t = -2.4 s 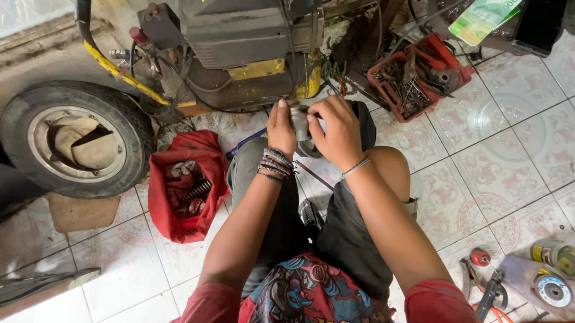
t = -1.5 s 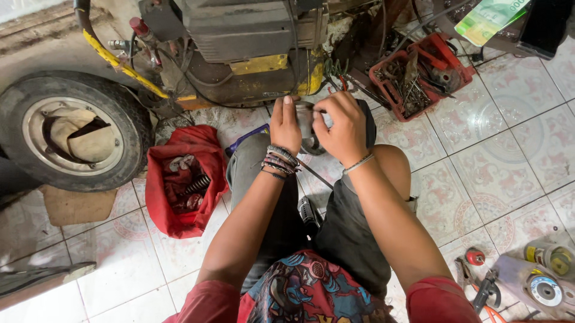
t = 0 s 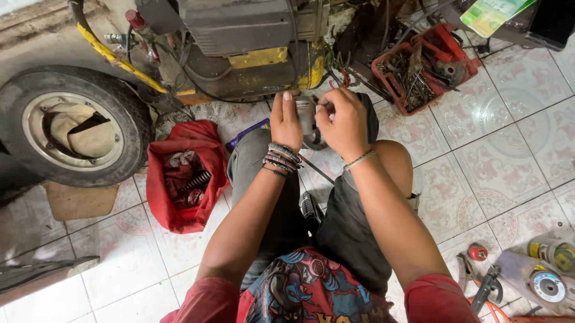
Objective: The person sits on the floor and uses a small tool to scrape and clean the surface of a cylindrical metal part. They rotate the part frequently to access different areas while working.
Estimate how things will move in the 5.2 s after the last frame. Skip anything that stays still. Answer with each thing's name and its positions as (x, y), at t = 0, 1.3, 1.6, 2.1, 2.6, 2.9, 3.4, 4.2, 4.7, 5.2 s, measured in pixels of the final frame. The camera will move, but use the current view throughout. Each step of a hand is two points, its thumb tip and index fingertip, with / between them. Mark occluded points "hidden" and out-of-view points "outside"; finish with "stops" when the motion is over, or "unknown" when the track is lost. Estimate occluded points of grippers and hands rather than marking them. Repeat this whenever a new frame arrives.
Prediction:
right hand: (322, 105)/(323, 104) (311, 108)/(312, 106) (314, 108)/(315, 105) (308, 110)/(308, 107) (320, 103)/(321, 101) (323, 102)/(323, 100) (323, 102)/(325, 98) (319, 107)/(321, 105) (320, 108)/(321, 106) (316, 109)/(315, 105)

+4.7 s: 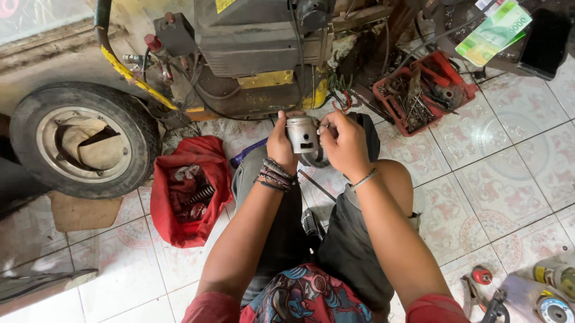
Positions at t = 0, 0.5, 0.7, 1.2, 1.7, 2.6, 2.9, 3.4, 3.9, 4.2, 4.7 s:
small thin metal scraper blade: (319, 125) (312, 122) (313, 124) (322, 117) (318, 118) (315, 121) (318, 118) (306, 125) (328, 112) stops
right hand: (322, 127)/(323, 125) (318, 128)/(317, 125) (319, 127)/(319, 124) (329, 121)/(329, 119) (328, 123)/(327, 120) (322, 125)/(322, 122) (327, 123)/(328, 122) (312, 129)/(312, 128) (335, 117)/(335, 116) (326, 121)/(328, 118) (332, 117)/(331, 117)

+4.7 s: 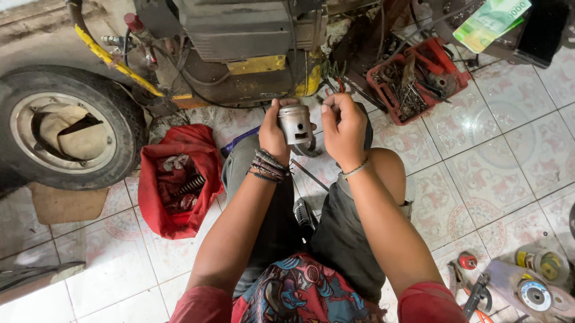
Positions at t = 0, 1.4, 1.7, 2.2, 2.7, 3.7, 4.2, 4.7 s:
small thin metal scraper blade: (321, 100) (305, 110) (306, 114) (312, 107) (307, 112) (307, 111) (318, 102) (304, 114)
left hand: (275, 101)/(298, 100) (291, 104)/(296, 106) (285, 102)/(294, 103) (284, 102)/(295, 102) (286, 107)/(294, 104) (280, 97)/(300, 101) (274, 99)/(301, 102) (284, 101)/(299, 106)
right hand: (328, 105)/(327, 105) (311, 114)/(311, 111) (312, 115)/(311, 113) (320, 112)/(320, 108) (312, 118)/(312, 115) (312, 118)/(312, 115) (328, 108)/(326, 104) (310, 119)/(310, 115)

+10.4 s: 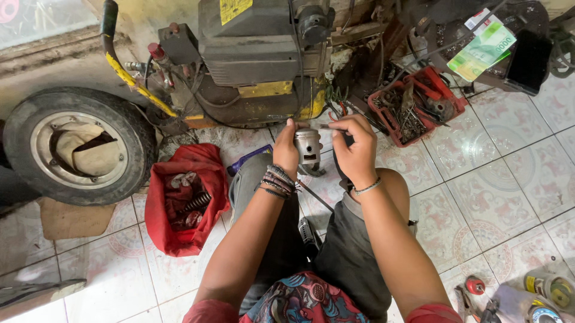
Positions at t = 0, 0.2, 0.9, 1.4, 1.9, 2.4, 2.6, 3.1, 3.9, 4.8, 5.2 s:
small thin metal scraper blade: (326, 127) (314, 131) (311, 135) (327, 130) (310, 133) (304, 133) (323, 123) (315, 128) (323, 123) (313, 129) (311, 130)
right hand: (337, 130)/(330, 127) (326, 133)/(319, 131) (324, 135)/(315, 134) (339, 132)/(332, 131) (330, 135)/(312, 132) (326, 136)/(308, 133) (345, 128)/(330, 124) (332, 131)/(316, 125) (338, 129)/(326, 120) (333, 130)/(315, 129) (330, 131)/(313, 128)

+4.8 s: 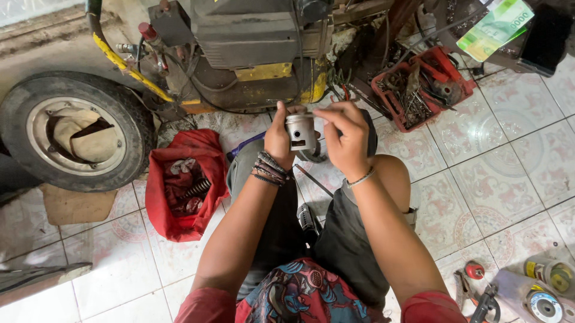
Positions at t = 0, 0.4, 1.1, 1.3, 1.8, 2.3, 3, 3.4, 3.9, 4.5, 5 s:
small thin metal scraper blade: (311, 114) (309, 115) (317, 120) (310, 115) (304, 123) (304, 114) (324, 111) (317, 114) (323, 112) (307, 119) (311, 115)
right hand: (332, 115)/(314, 114) (329, 117)/(312, 113) (337, 115)/(323, 117) (333, 115)/(313, 113) (327, 120)/(304, 121) (326, 117)/(306, 114) (339, 112)/(328, 110) (333, 114)/(323, 112) (340, 113)/(329, 110) (325, 119)/(310, 117) (329, 117)/(315, 114)

